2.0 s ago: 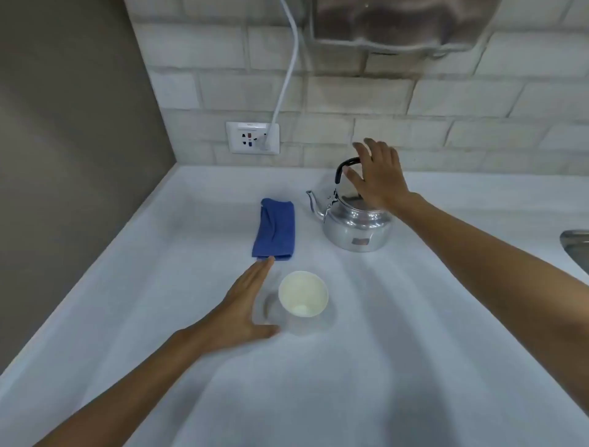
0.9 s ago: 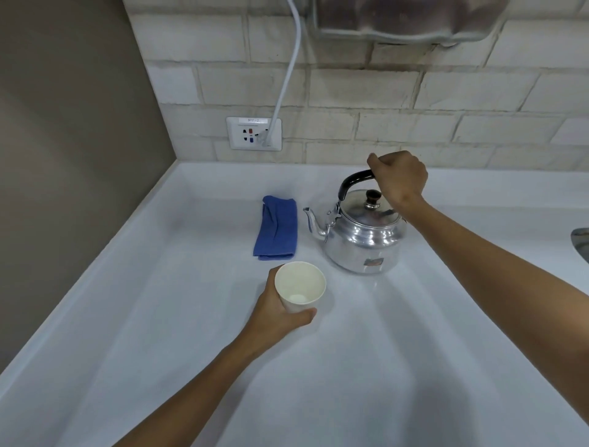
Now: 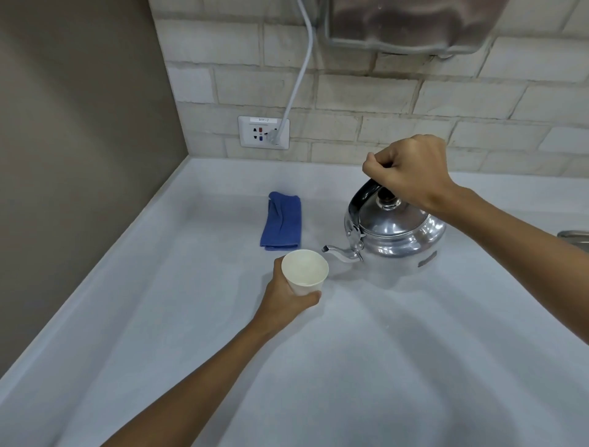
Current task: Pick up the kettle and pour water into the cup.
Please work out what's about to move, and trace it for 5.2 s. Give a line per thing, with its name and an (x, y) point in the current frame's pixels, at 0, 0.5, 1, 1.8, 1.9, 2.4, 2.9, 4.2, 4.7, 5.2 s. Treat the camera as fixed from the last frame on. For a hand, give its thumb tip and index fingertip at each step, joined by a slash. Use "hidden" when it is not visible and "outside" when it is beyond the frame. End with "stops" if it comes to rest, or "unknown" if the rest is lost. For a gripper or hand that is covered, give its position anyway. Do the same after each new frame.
silver kettle with black handle: (394, 234) (391, 223) (397, 216) (402, 212) (403, 212) (404, 210) (410, 208) (415, 209) (409, 214) (391, 234)
right hand: (376, 153)/(399, 176) (364, 149)/(389, 170) (366, 140)/(394, 162) (368, 136)/(396, 158) (367, 137)/(396, 157) (367, 136)/(394, 156) (372, 133)/(401, 153) (378, 131)/(407, 152) (373, 137)/(401, 158) (370, 155)/(399, 176)

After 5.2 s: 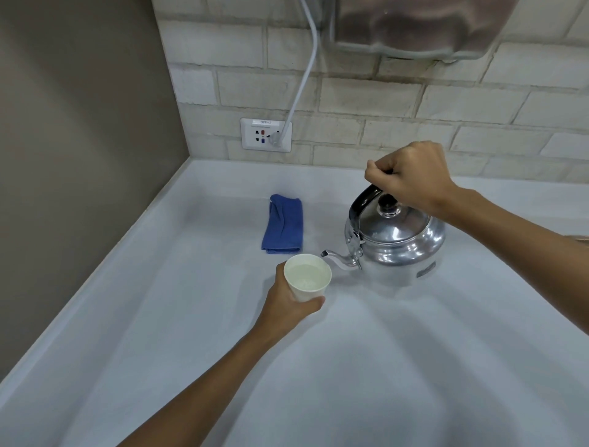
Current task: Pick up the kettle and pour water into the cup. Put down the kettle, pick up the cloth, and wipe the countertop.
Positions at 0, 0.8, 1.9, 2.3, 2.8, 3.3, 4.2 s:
silver kettle with black handle: (395, 240) (365, 223) (360, 217) stops
folded blue cloth: (283, 225) (283, 225) (283, 225) (287, 226) (298, 243) (285, 245) (251, 311)
left hand: (325, 300)/(299, 263) (325, 301)/(300, 263) (259, 261)/(264, 232) (296, 216)/(288, 200) (309, 236)/(308, 219) (292, 234)/(290, 219) (265, 298)/(256, 270)
right hand: (374, 160)/(403, 181) (377, 156)/(374, 173) (349, 279)/(367, 256) (347, 284)/(364, 260) stops

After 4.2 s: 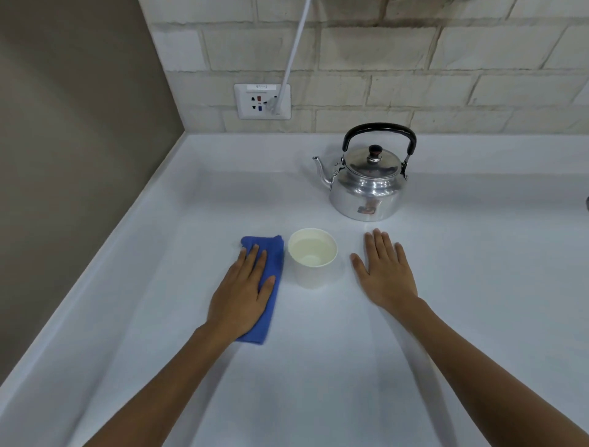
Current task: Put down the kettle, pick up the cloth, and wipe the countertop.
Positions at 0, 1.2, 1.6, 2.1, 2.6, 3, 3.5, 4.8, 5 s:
folded blue cloth: (258, 288) (259, 365) (304, 366) (315, 362) (338, 361) (401, 287) (433, 272) (372, 275) (417, 264)
left hand: (271, 275)/(261, 247) (274, 346)/(259, 308) (321, 350)/(307, 318) (261, 294)/(251, 268) (265, 290)/(249, 266) (268, 298)/(251, 267) (270, 296)/(252, 266) (272, 293)/(252, 266) (268, 297)/(251, 265)
right hand: (355, 255)/(371, 232) (356, 257)/(373, 233) (355, 257)/(372, 233) (338, 307)/(351, 270) (333, 372)/(332, 330) (389, 278)/(399, 246) (430, 265)/(435, 241) (363, 278)/(354, 249) (413, 264)/(404, 235)

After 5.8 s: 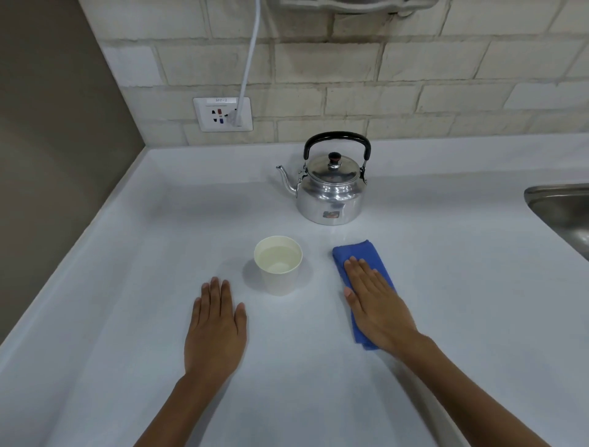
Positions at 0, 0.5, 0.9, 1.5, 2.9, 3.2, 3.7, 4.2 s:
folded blue cloth: (367, 293) (337, 343) (335, 346) (342, 344) (225, 262) (250, 232) (251, 212) (250, 209)
left hand: (238, 306)/(221, 279) (237, 304)/(219, 277) (236, 303)/(218, 277) (364, 337)/(344, 305) (239, 252)/(240, 229) (261, 223)/(262, 205) (262, 206)/(264, 190) (263, 204)/(259, 186)
right hand: (346, 288)/(350, 258) (320, 332)/(320, 298) (311, 335)/(319, 298) (365, 279)/(371, 256) (337, 262)/(341, 238) stops

